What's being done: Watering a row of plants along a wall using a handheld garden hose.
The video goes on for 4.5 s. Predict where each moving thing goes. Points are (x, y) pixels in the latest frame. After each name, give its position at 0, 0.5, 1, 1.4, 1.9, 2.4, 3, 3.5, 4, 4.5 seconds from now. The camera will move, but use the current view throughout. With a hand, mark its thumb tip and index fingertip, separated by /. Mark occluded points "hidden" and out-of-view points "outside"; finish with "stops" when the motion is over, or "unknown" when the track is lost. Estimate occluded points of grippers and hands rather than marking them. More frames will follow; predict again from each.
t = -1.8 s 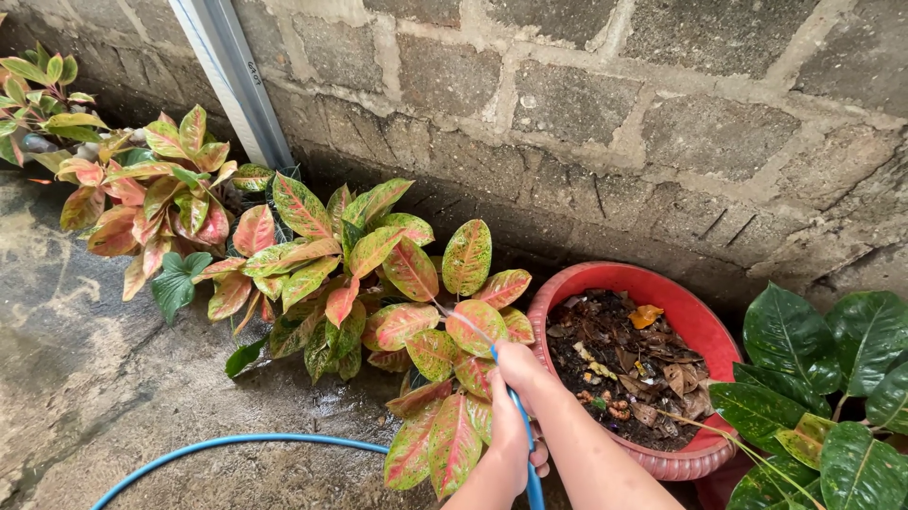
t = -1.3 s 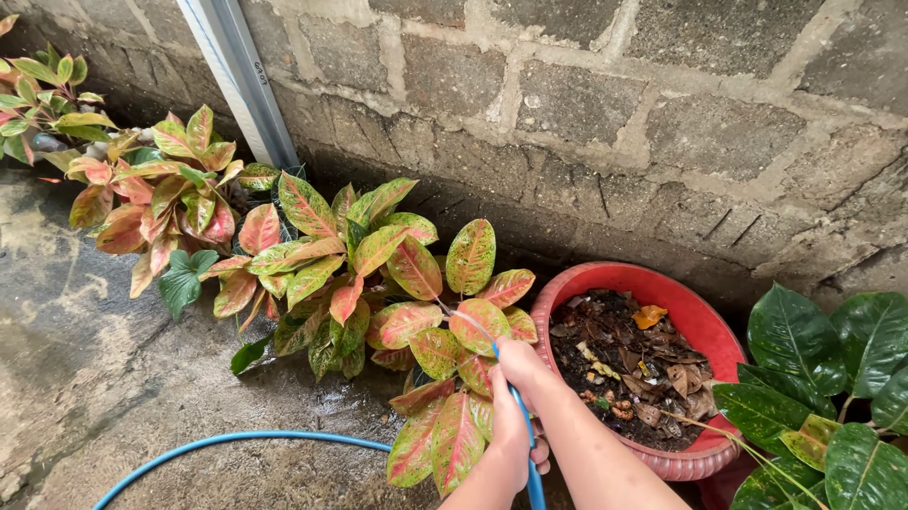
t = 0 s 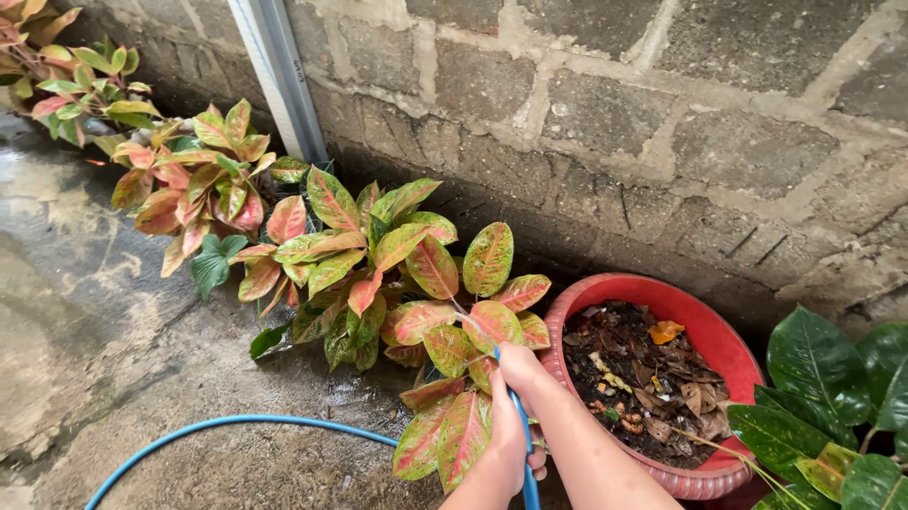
blue garden hose: (522, 419) (528, 413) (555, 414) (593, 438) (588, 435) (593, 438) (593, 442) (597, 434) stops
left hand: (497, 368)/(544, 400) (496, 368)/(538, 372) (524, 354)/(548, 378) (573, 361)/(602, 384) (578, 364)/(600, 381) (583, 366)/(602, 384) (586, 372)/(602, 387) (590, 364)/(608, 379) (581, 364)/(600, 382) (581, 363)/(599, 382)
right hand: (500, 344)/(489, 357) (500, 340)/(491, 357) (524, 338)/(533, 359) (556, 363)/(542, 380) (555, 372)/(540, 383) (556, 373)/(546, 383) (556, 374)/(547, 385) (563, 367)/(553, 373) (559, 369)/(549, 377) (556, 370)/(547, 376)

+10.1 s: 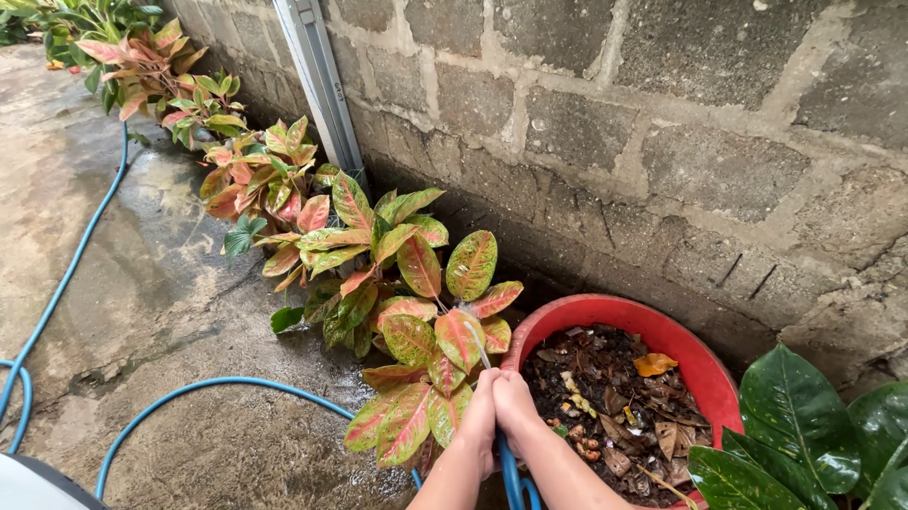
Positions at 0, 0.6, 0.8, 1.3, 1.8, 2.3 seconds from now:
blue garden hose: (504, 446) (498, 444) (491, 440) (440, 387) (369, 353) (349, 323)
left hand: (499, 365)/(525, 395) (492, 364)/(518, 392) (480, 361)/(505, 384) (396, 338)/(439, 365) (341, 311)/(385, 343) (321, 302)/(367, 348)
right hand: (495, 378)/(488, 378) (491, 378)/(482, 378) (481, 373)/(473, 373) (427, 314)/(423, 319) (361, 280)/(358, 286) (358, 246)/(349, 256)

